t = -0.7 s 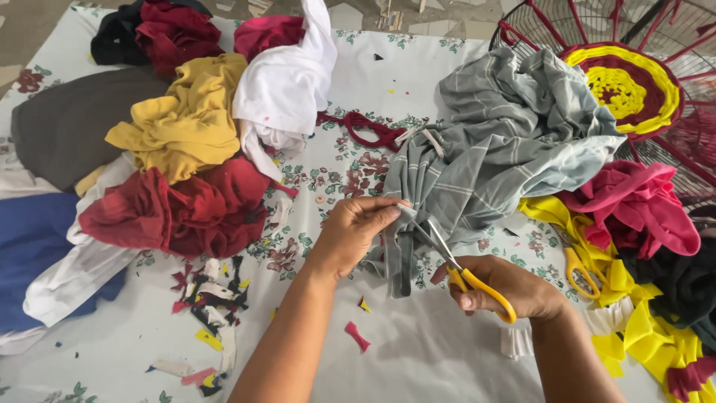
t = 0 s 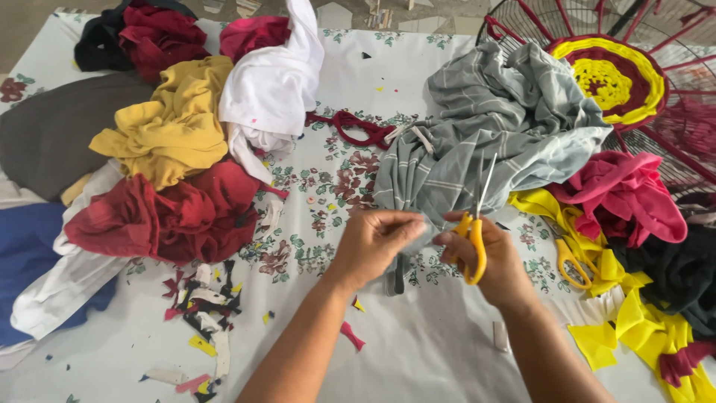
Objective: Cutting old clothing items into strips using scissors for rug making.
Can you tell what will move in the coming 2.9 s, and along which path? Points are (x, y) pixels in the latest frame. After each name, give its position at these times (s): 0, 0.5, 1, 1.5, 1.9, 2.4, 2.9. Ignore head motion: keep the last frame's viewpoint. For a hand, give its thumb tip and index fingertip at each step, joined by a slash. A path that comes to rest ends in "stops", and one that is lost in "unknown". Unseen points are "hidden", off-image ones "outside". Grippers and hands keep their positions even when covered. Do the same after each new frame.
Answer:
yellow-handled scissors: (474, 227) (479, 229) (479, 232) (485, 231) (491, 228) (468, 242) (469, 245)
left hand: (418, 229)/(423, 221) (422, 246)/(421, 196) (422, 245)/(423, 201) (428, 246)/(431, 226) (437, 244)/(440, 228) (424, 240)/(436, 232) (423, 239)/(432, 229)
right hand: (444, 237)/(446, 215) (441, 241)/(452, 208) (441, 246)/(449, 218) (442, 244)/(454, 217) (452, 234)/(462, 216) (432, 247)/(449, 217) (436, 247)/(451, 215)

